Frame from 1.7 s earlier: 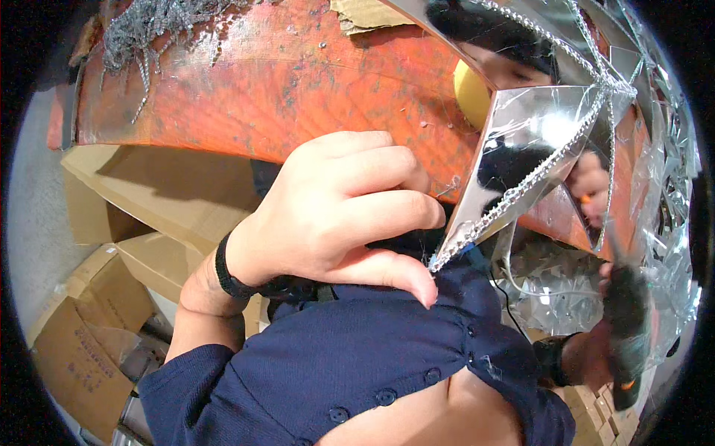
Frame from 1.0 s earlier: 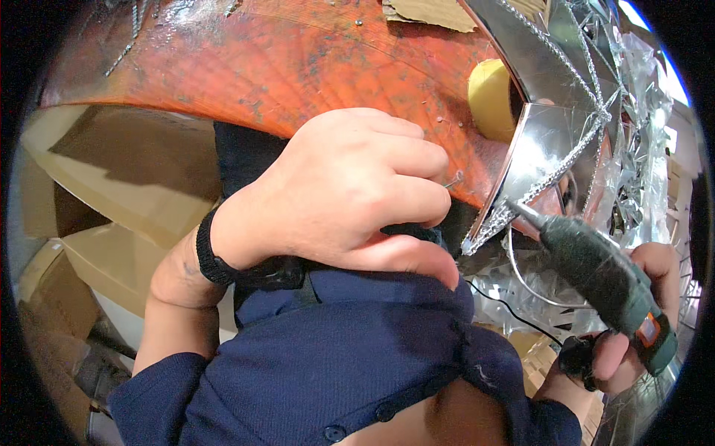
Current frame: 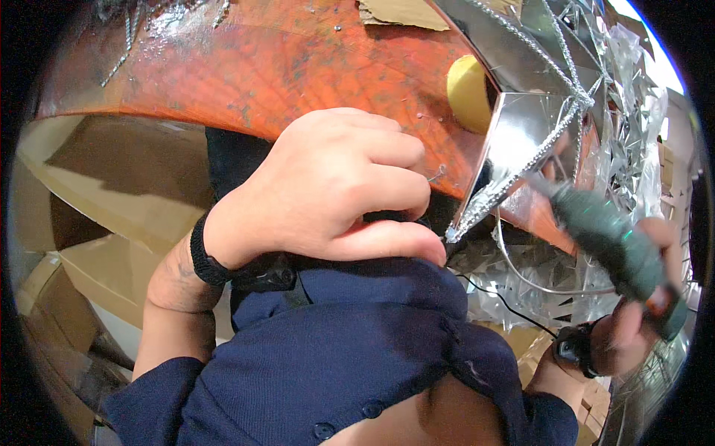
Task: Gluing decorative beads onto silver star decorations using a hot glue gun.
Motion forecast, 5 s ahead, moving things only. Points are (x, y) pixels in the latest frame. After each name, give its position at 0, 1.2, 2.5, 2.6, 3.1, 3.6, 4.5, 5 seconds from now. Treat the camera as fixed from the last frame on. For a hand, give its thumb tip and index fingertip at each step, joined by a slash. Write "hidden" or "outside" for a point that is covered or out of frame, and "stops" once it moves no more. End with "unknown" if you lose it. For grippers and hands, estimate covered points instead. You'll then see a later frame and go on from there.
silver star with beaded ridges: (581, 101) (581, 101) (581, 101) (581, 101) (530, 81) hidden hidden hidden
dark green hot glue gun: (609, 240) (583, 170) stops

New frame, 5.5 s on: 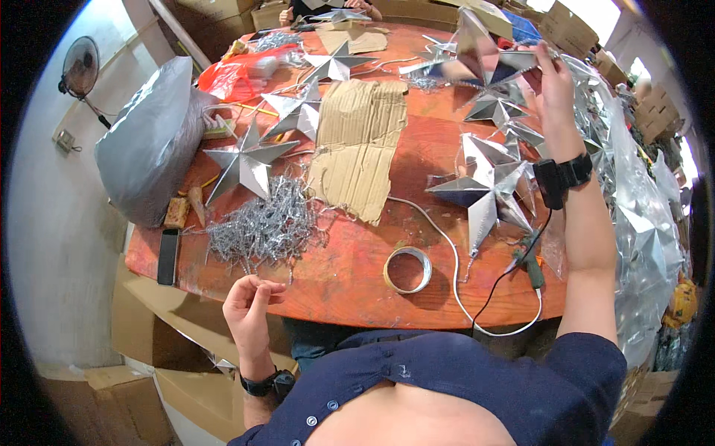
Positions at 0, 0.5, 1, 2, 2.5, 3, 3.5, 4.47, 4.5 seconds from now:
shiny silver star with loose bead strands: (487, 65) (541, 95) (431, 240) (416, 255) (409, 236) (409, 261) stops
dark green hot glue gun: (528, 256) (528, 256) (528, 256) (528, 256) (528, 256) (528, 256) (556, 263) (467, 341) (466, 337)
left hand: (263, 284)/(266, 284) (259, 291)/(266, 292) (291, 316)/(291, 316) (314, 184)/(322, 182) (296, 178)/(310, 187) (341, 204)/(343, 208) (353, 213)/(357, 219) (385, 233)/(384, 212) (379, 223)/(378, 205)
right hand: (537, 46)/(530, 49) (585, 108)/(572, 107) (512, 240)/(499, 238) (465, 306)/(471, 295) (444, 306)/(457, 297) (532, 282)/(538, 269) (553, 278)/(576, 261) (471, 350)/(486, 323) (462, 355)/(478, 325)

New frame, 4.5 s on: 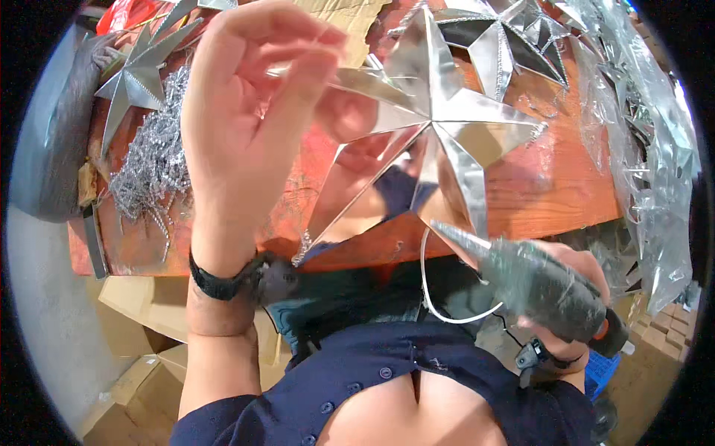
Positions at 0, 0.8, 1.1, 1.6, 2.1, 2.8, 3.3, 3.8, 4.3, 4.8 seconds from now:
shiny silver star with loose bead strands: (430, 122) (447, 128) (450, 127) (451, 126) (451, 126) (450, 127) (453, 127) (449, 128) (448, 127) (429, 137)
dark green hot glue gun: (538, 285) (512, 292) (515, 278) (513, 274) (507, 285) (553, 200) (550, 193) (548, 206) (552, 197) (631, 183)
left hand: (324, 48)/(317, 14) (397, 171)/(345, 106) (383, 165)/(336, 109) (388, 170)/(345, 107) (390, 169)/(346, 103) (393, 158)/(344, 91) (378, 166)/(327, 110) (397, 173)/(346, 104) (394, 172)/(347, 107) (357, 142)/(292, 102)
right hand: (527, 315)/(537, 250) (509, 377)/(523, 275) (523, 365)/(528, 267) (521, 310)/(530, 264) (521, 351)/(528, 273) (574, 236)/(559, 199) (576, 237)/(558, 204) (588, 226)/(568, 205) (584, 236)/(564, 195) (652, 221)/(622, 173)

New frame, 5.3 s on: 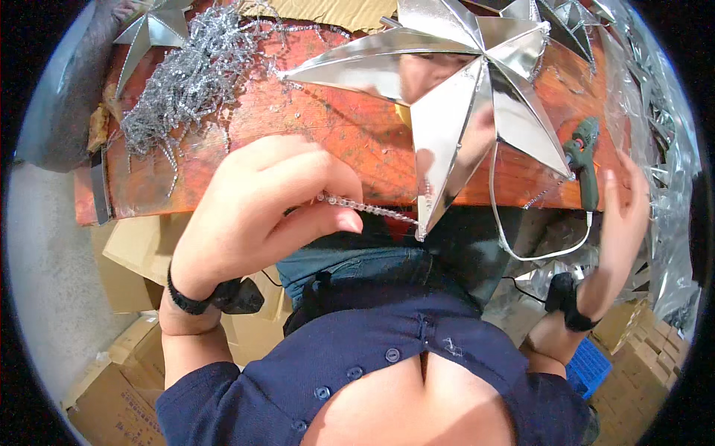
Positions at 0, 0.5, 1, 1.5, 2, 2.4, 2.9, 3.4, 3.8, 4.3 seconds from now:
silver bead strand: (366, 207) (486, 194) (508, 166) (469, 133) (472, 124) (471, 124) (476, 124) (477, 128) stops
left hand: (351, 221)/(346, 199) (478, 224)/(470, 74) (442, 228)/(441, 206) (451, 195)/(445, 56) (450, 190)/(438, 24) (445, 179)/(435, 26) (445, 179)/(436, 31) (436, 177)/(433, 81) (435, 173)/(406, 118) (426, 170)/(402, 123)
right hand: (603, 171)/(612, 152) (464, 259)/(459, 236) (546, 174)/(532, 158) (517, 109)/(513, 95) (504, 101)/(510, 87) (505, 105)/(512, 92) (501, 79)/(508, 63) (506, 71)/(505, 60) (490, 62)/(489, 53) (488, 44)/(490, 31)

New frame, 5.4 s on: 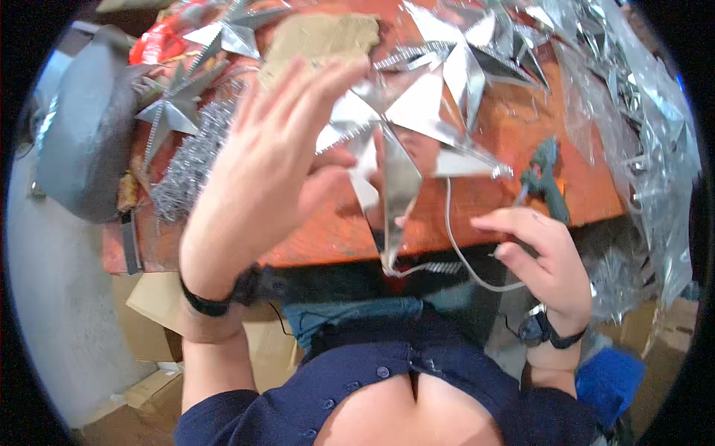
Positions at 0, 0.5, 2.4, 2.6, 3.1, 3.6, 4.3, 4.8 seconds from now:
shiny silver star with loose bead strands: (382, 120) (368, 113) stops
silver bead strand: (341, 136) (313, 152) stops
left hand: (333, 167)/(352, 70) (165, 197)/(157, 181) unknown
right hand: (497, 249)/(488, 224) (591, 183)/(578, 187) (632, 250)/(626, 256) (626, 303)/(614, 312) (601, 411)/(589, 408) (597, 412)/(586, 408) (642, 368)/(638, 358) outside/(329, 34)

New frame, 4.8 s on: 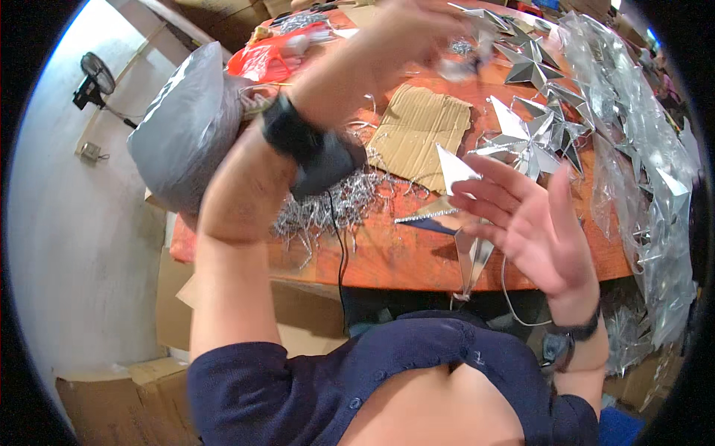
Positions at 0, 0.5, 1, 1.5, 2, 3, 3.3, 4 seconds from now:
shiny silver star with loose bead strands: (464, 212) (464, 212) (464, 212) (464, 212) (481, 207) (487, 220) stops
red-handled thread snips: (478, 50) (566, 233) (549, 209) (558, 183) (537, 223) (515, 235) (509, 231) (506, 228)
silver bead strand: (425, 216) (425, 216) (433, 216) (441, 215) (448, 215) (451, 251) stops
left hand: (466, 35)/(463, 6) (522, 310)/(553, 299) (551, 226)/(553, 222) (561, 228)/(550, 228) (419, 228)/(413, 209) (402, 238)/(412, 229) (402, 238)/(415, 229) (405, 243)/(419, 236)
right hand: (568, 163)/(489, 172) (589, 199)/(539, 189) (546, 250)/(526, 254) (587, 187)/(536, 172) (546, 226)/(540, 224) (517, 242)/(519, 225) (510, 234)/(511, 223) (505, 226)/(515, 237)

